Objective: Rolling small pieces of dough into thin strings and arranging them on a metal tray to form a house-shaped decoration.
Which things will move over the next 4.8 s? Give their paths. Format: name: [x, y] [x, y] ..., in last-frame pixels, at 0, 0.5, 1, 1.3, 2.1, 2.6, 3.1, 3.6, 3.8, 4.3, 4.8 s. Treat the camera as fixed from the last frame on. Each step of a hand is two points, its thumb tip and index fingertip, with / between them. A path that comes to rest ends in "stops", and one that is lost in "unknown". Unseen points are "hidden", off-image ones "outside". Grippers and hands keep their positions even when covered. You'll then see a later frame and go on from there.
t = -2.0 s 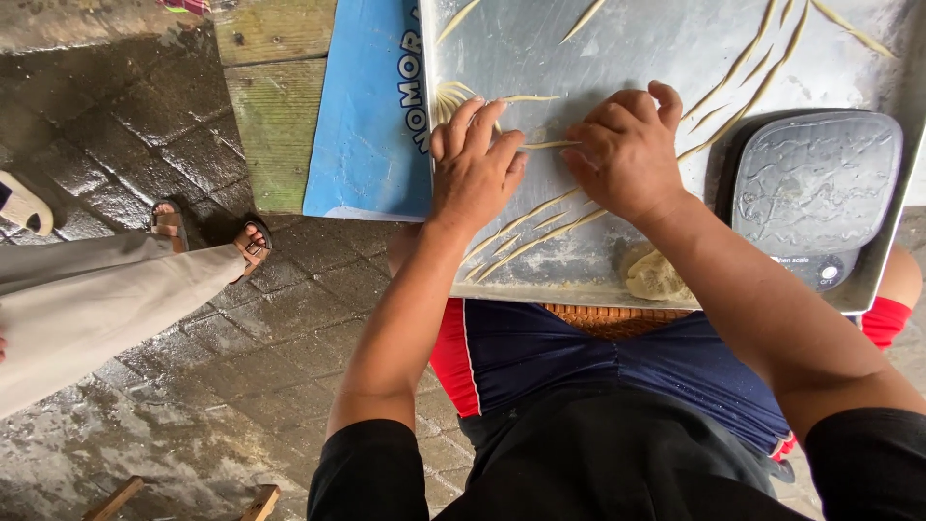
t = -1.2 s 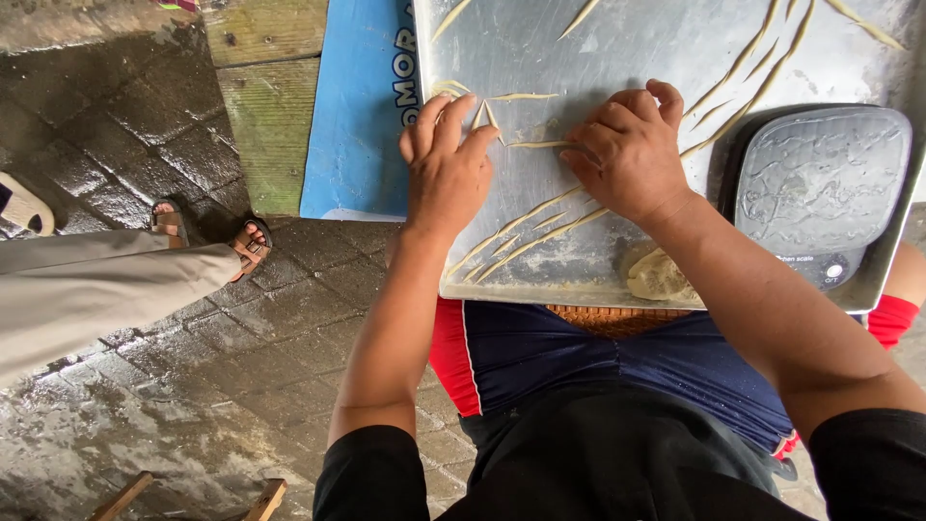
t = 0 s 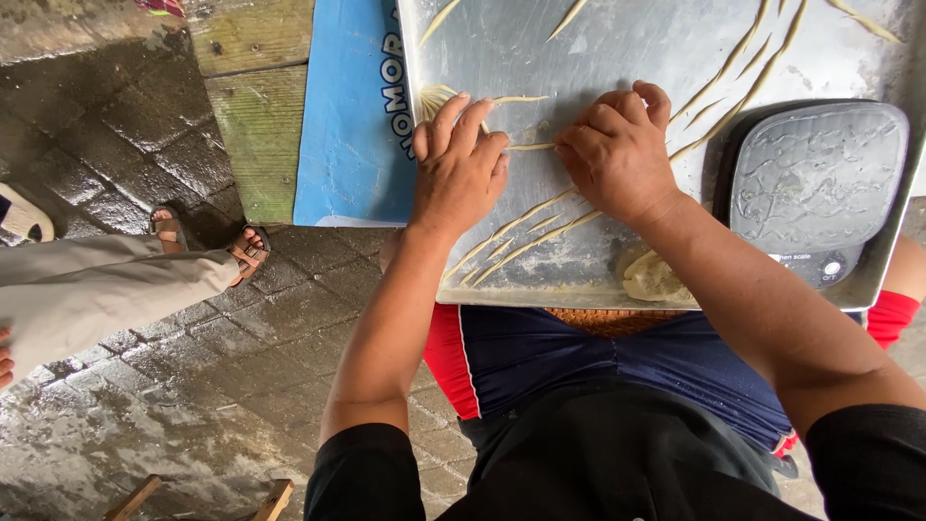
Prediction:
left hand: [505, 152]/[502, 149] [523, 153]/[512, 155] [473, 144]/[476, 132] [422, 157]/[429, 144] [470, 178]/[472, 163] [506, 151]/[504, 154] [500, 144]/[498, 155] [520, 156]/[512, 149] [524, 148]/[514, 141] [491, 183]/[481, 168] [427, 284]/[398, 266]
right hand: [559, 141]/[566, 135] [569, 142]/[572, 135] [569, 110]/[564, 104] [551, 106]/[539, 103] [549, 152]/[552, 141] [547, 144]/[553, 140] [547, 144]/[550, 138] [550, 149]/[558, 138] [551, 144]/[560, 142] [631, 162]/[634, 154] [713, 250]/[707, 258]

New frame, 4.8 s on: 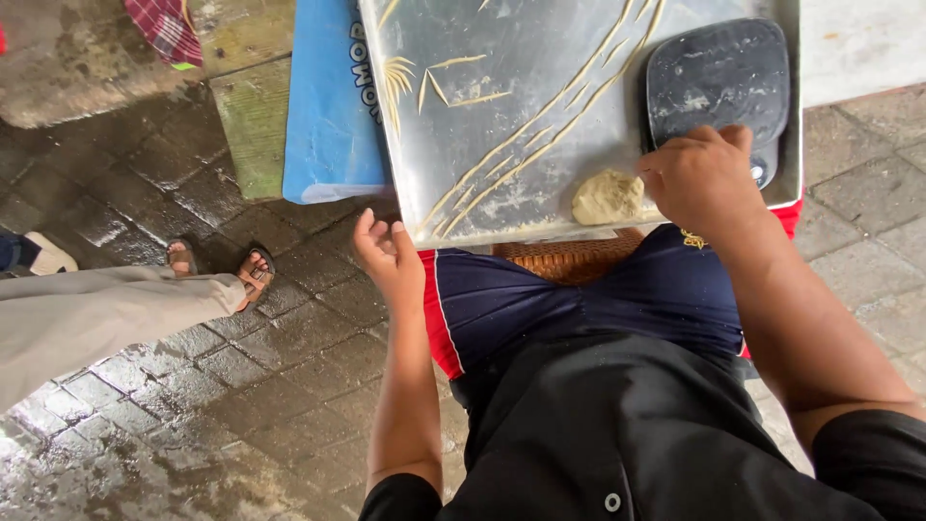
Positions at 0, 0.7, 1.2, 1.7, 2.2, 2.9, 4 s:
left hand: [398, 228]/[371, 211] [403, 225]/[398, 213] [398, 227]/[398, 214] [399, 226]/[396, 213] [395, 227]/[396, 212] [502, 252]/[505, 238] [588, 204]/[583, 206]
right hand: [650, 172]/[647, 182] [648, 161]/[643, 157] [746, 104]/[728, 96] [721, 108]/[720, 94] [727, 103]/[721, 102] [713, 127]/[707, 119] [653, 211]/[660, 213]

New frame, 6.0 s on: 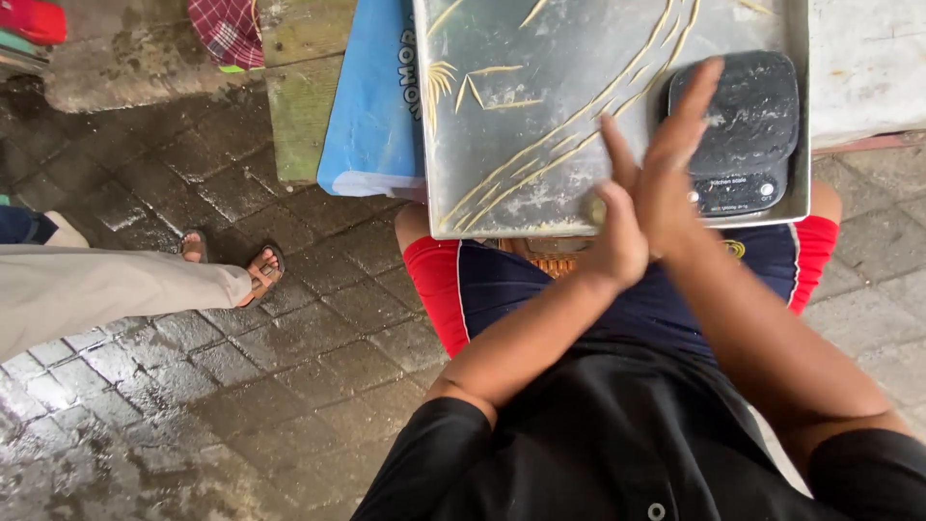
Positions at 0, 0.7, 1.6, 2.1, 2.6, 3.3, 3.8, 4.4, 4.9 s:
short dough string: hidden hidden [582, 201] [542, 86] [539, 82] [535, 87] stops
left hand: [625, 211]/[617, 139] [537, 176]/[605, 115] [487, 170]/[554, 111] [383, 206]/[396, 186] [408, 220]/[405, 218] stops
right hand: [668, 170]/[700, 89] [633, 124]/[668, 68] [559, 205]/[559, 190] [545, 81]/[547, 80] [553, 62]/[544, 60] [544, 61]/[539, 56] [545, 64]/[541, 57] [546, 76]/[535, 60] [539, 71]/[536, 59]

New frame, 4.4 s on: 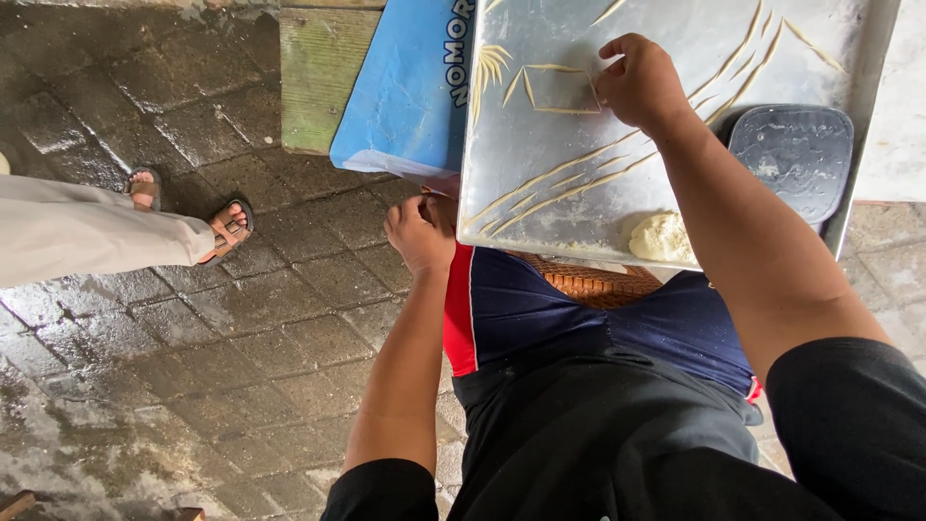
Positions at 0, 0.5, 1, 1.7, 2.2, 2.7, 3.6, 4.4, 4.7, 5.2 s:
short dough string: hidden hidden hidden hidden hidden hidden [709, 265] [665, 272] [665, 279] [653, 281]
left hand: [429, 204]/[426, 204] [430, 204]/[427, 204] [426, 202]/[425, 203] [460, 241]/[453, 232] [456, 237]/[453, 229] [456, 237]/[455, 229] [697, 267]/[693, 258] [658, 274]/[655, 275] [648, 276]/[648, 278] [627, 282]/[623, 274]
right hand: [615, 83]/[603, 61] [609, 76]/[604, 60] [676, 86]/[665, 83] [703, 235]/[694, 224] [698, 230]/[686, 225] [708, 229]/[701, 224] [717, 280]/[716, 274] [677, 282]/[683, 281] [687, 279]/[691, 277] [679, 274]/[687, 263]

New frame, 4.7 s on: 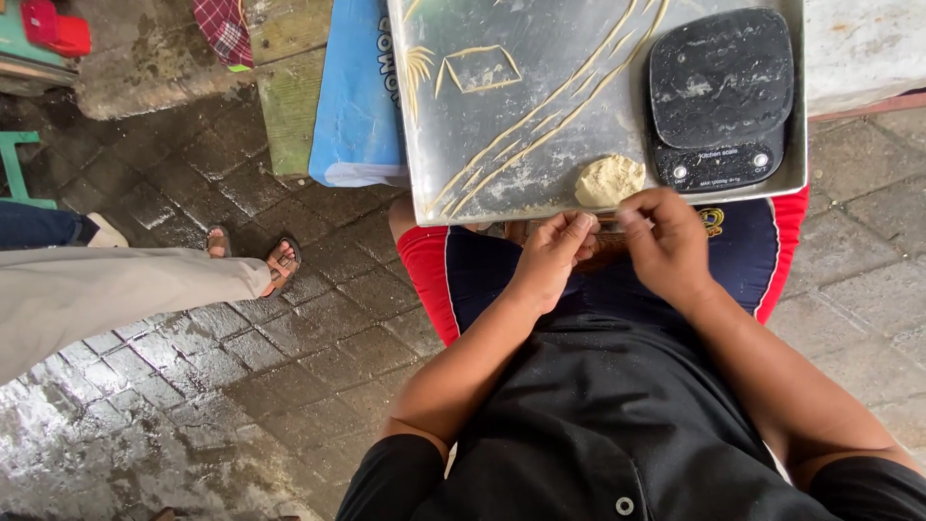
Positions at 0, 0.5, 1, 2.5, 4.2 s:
left hand: [589, 219]/[596, 223] [566, 228]/[566, 223] [587, 228]/[584, 220] [609, 214]/[611, 186] [547, 205]/[552, 120]
right hand: [622, 212]/[624, 209] [617, 210]/[622, 198] [609, 226]/[620, 218] [716, 113]/[709, 119] [630, 149]/[655, 53]

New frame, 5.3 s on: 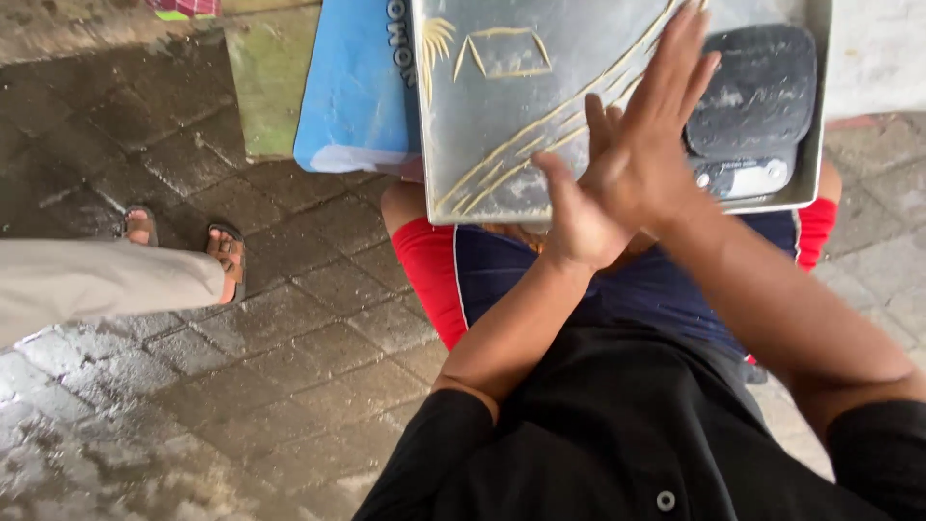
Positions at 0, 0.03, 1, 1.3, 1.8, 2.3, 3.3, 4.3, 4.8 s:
short dough string: hidden hidden hidden [568, 183] [539, 170] [512, 159] [482, 98] [476, 88] [477, 87]
left hand: [543, 155]/[605, 101] [541, 152]/[608, 100] [537, 124]/[534, 98] [485, 156]/[568, 86] [478, 140]/[561, 71] [427, 156]/[491, 60] [471, 100]/[463, 108] [463, 97]/[457, 98] [457, 86]/[456, 96]
right hand: [595, 178]/[648, 61] [569, 211]/[616, 91] [532, 138]/[649, 42] [740, 79]/outside [618, 107]/[638, 17] [520, 169]/[525, 154] [544, 129]/[547, 115] [548, 135]/[549, 121] [560, 139]/[561, 124]

